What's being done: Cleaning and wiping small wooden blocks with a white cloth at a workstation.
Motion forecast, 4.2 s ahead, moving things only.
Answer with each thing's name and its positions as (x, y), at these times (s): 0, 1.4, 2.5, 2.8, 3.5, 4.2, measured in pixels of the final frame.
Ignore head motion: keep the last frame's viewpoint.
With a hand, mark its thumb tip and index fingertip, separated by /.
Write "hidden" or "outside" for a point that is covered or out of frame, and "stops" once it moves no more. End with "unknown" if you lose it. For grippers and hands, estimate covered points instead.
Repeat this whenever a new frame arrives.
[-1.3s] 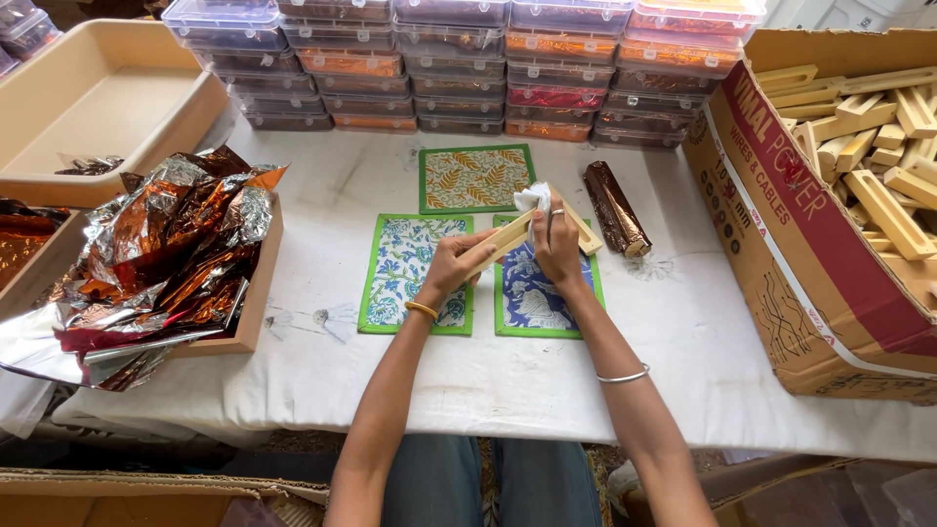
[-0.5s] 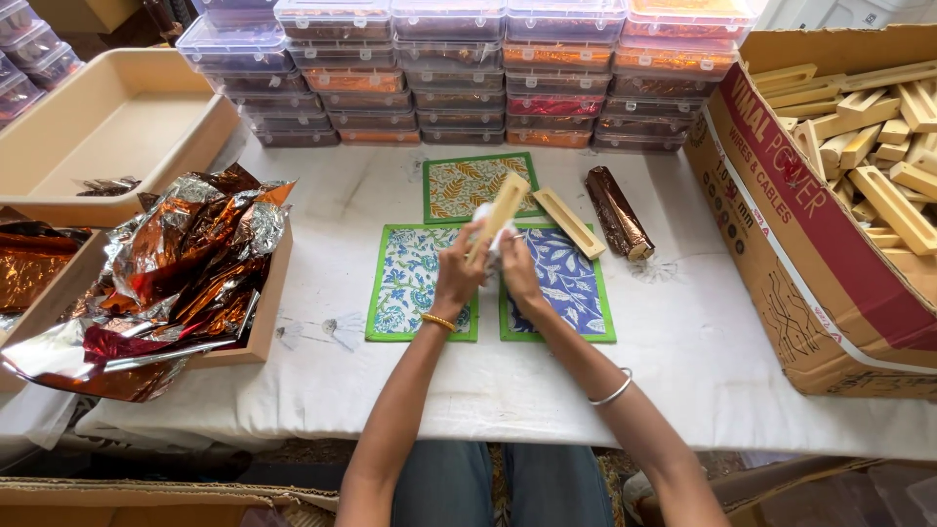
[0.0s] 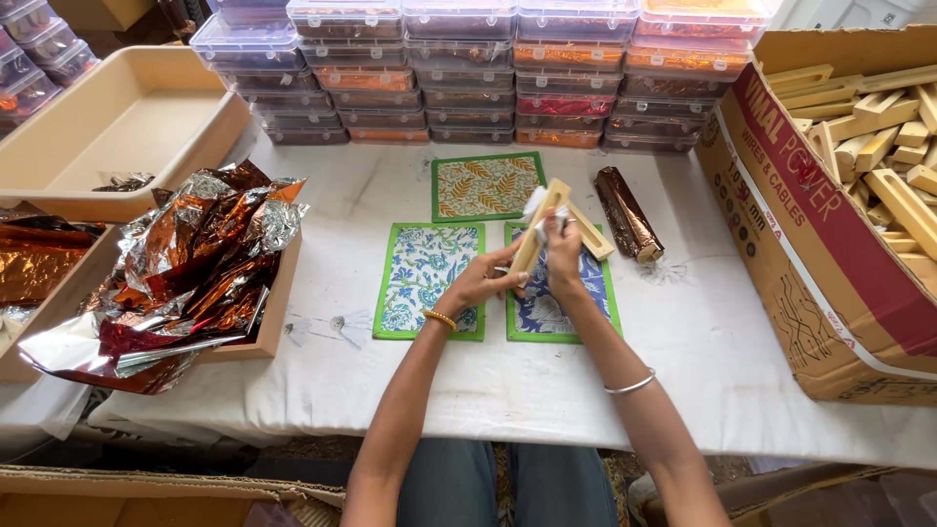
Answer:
slotted wooden block: (537, 231) (559, 239) (548, 256) (565, 230) (492, 246) (498, 250)
white cloth: (542, 209) (560, 248) (586, 246) (545, 261) (516, 253) (527, 256)
left hand: (525, 279)/(525, 237) (519, 263)/(523, 269) (520, 266)/(521, 244) (531, 275)/(512, 216) (491, 250)/(474, 229) (496, 252)/(476, 236)
right hand: (551, 210)/(541, 213) (584, 201)/(567, 205) (613, 203)/(599, 212) (559, 210)/(552, 226) (503, 268)/(514, 238) (518, 266)/(522, 238)

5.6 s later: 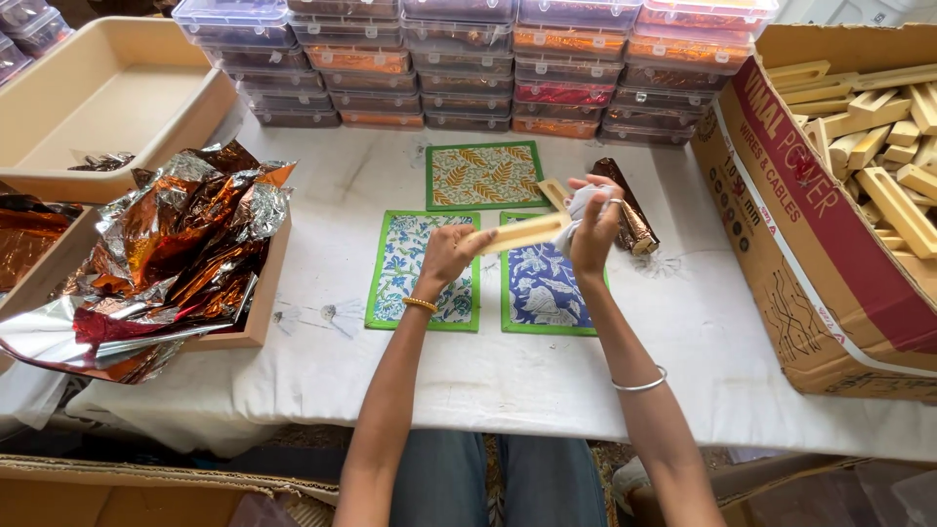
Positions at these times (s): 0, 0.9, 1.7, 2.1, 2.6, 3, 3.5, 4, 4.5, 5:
slotted wooden block: (521, 233) (520, 235) (408, 197) (397, 205) stops
slotted wooden block: (555, 195) (555, 195) (528, 195) (493, 242) (489, 239) (487, 239) (490, 244) (514, 238) (492, 244) (504, 238)
white cloth: (581, 212) (559, 229) (553, 223) (525, 242) (506, 222) (515, 234) (490, 242) (476, 245) (498, 236) (516, 216)
left hand: (492, 233)/(481, 253) (501, 238)/(485, 242) (417, 216)/(382, 200) (494, 265)/(485, 227) (490, 255)/(474, 231) (487, 257)/(476, 229) (487, 260)/(479, 235) stops
right hand: (602, 192)/(588, 183) (572, 199)/(550, 212) (549, 218)/(566, 204) (506, 255)/(517, 225) (523, 230)/(529, 227) (536, 252)/(520, 235) (508, 268)/(488, 242) (497, 267)/(479, 252) (509, 232)/(510, 216) (528, 224)/(532, 190)

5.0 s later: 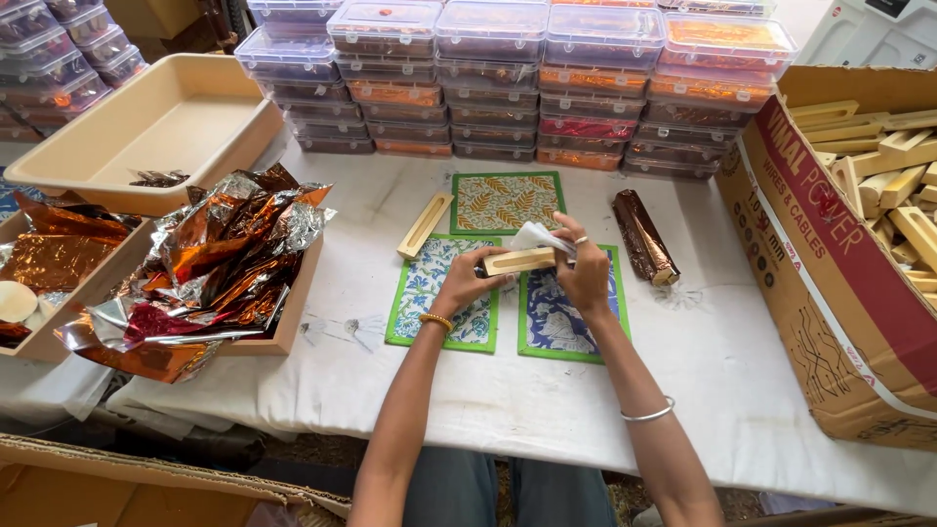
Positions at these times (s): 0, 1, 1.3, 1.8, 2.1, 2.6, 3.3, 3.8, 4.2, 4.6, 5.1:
white cloth: (539, 239) (532, 259) (500, 270) (535, 263) (510, 268) (532, 258) (525, 257) (542, 248) (511, 268) (510, 271) (519, 268)
left hand: (512, 282)/(508, 253) (508, 282)/(506, 253) (511, 284)/(506, 257) (512, 288)/(511, 247) (512, 278)/(507, 252) (511, 278)/(506, 251) (507, 278)/(501, 237) (506, 272)/(501, 243) (500, 269)/(499, 234) (503, 275)/(504, 247) (506, 280)/(507, 253)
right hand: (550, 246)/(555, 214) (549, 270)/(535, 258) (519, 269)/(503, 250) (553, 259)/(538, 251) (529, 266)/(520, 251) (553, 255)/(541, 247) (541, 257)/(533, 246) (550, 254)/(548, 240) (526, 274)/(522, 254) (525, 280)/(523, 260) (537, 271)/(524, 255)

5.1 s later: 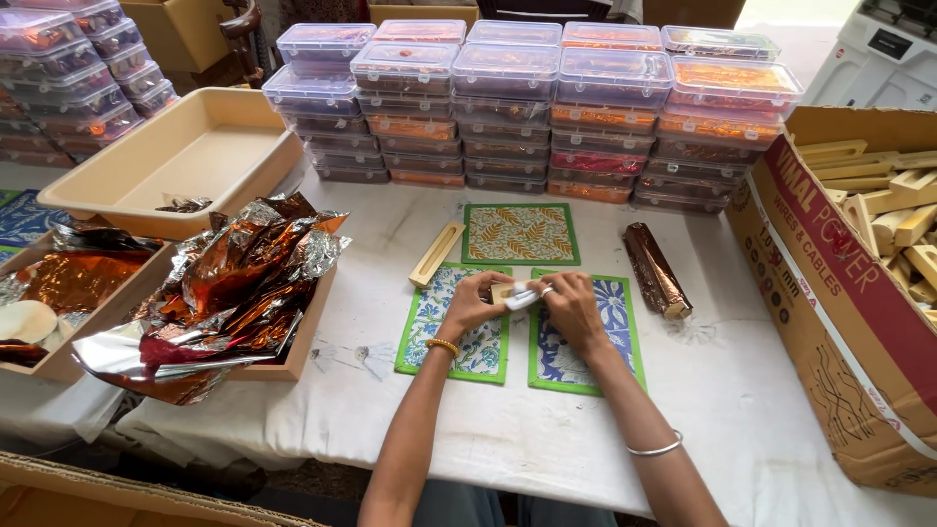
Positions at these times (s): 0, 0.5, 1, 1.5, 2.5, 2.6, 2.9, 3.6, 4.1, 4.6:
white cloth: (524, 297) (513, 297) (512, 295) (512, 297) (532, 294) (550, 290) (507, 296) (547, 286) (545, 284) (529, 292)
right hand: (542, 301)/(530, 284) (526, 303)/(520, 285) (528, 303)/(520, 283) (529, 302)/(522, 282) (547, 289)/(536, 282) (568, 283)/(556, 278) (533, 299)/(516, 285) (562, 287)/(552, 277) (559, 288)/(552, 276) (544, 301)/(535, 284)

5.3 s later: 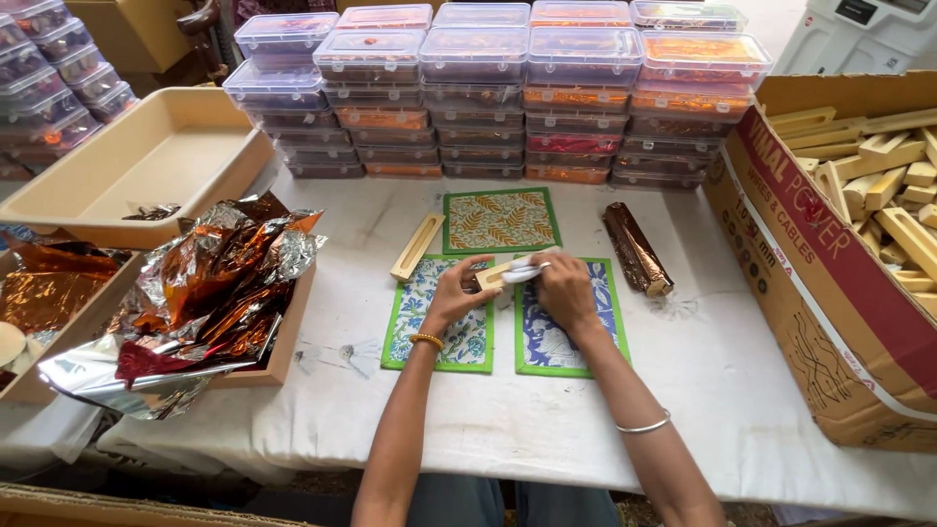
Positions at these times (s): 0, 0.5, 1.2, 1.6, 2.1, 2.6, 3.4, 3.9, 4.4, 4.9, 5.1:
white cloth: (521, 271) (516, 273) (529, 268) (514, 260) (540, 251) (499, 274) (485, 279) (520, 260) (478, 285) (513, 262) (483, 278)
left hand: (499, 295)/(491, 256) (492, 298)/(490, 256) (496, 300)/(494, 265) (498, 295)/(492, 262) (496, 298)/(487, 256) (493, 303)/(482, 250) (480, 266)/(483, 253) (473, 261)/(482, 253) stops
right hand: (535, 274)/(530, 262) (524, 279)/(522, 267) (547, 267)/(541, 259) (529, 272)/(522, 252) (543, 265)/(547, 242) (509, 290)/(491, 262) (485, 302)/(478, 269) (520, 274)/(525, 242) (473, 302)/(465, 269) (523, 270)/(523, 246) (480, 295)/(470, 266)

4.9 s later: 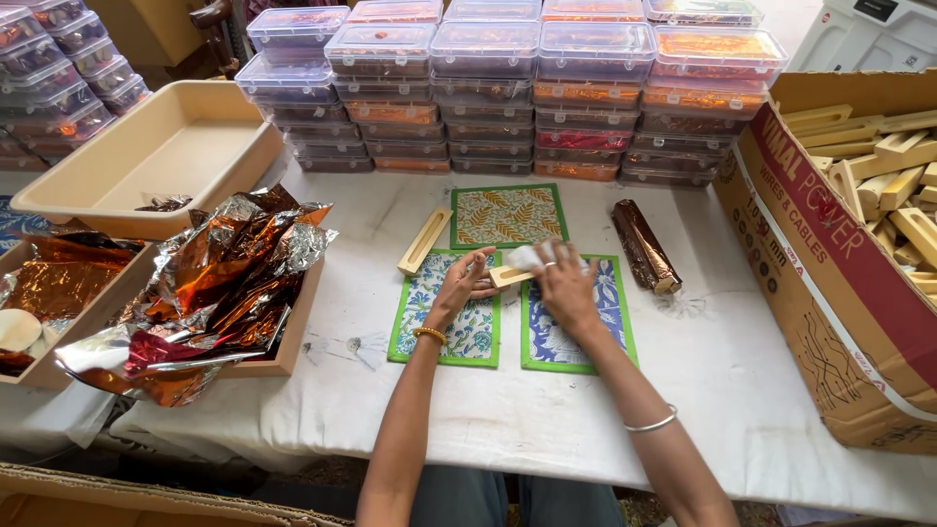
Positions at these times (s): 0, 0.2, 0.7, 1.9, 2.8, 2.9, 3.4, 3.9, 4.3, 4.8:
slotted wooden block: (524, 272) (542, 265) (527, 271) (535, 266) (530, 269) (531, 268) (544, 264) (537, 265) (523, 269) (550, 264)
white cloth: (526, 259) (496, 275) (535, 255) (506, 266) (545, 250) (550, 248) (496, 277) (509, 263) (522, 257) (511, 268)
left hand: (482, 255)/(494, 248) (483, 259)/(494, 250) (481, 255)/(494, 249) (484, 257)/(494, 250) (481, 256)/(496, 250) (482, 254)/(496, 250) (486, 258)/(496, 247) (485, 256)/(499, 253) (508, 279)/(499, 250) (512, 277)/(515, 246)
right hand: (536, 268)/(536, 244) (492, 292)/(483, 262) (547, 265)/(548, 240) (515, 276)/(508, 251) (555, 258)/(549, 240) (560, 257)/(560, 237) (500, 288)/(491, 259) (520, 278)/(522, 246) (532, 266)/(526, 242) (520, 275)/(518, 255)

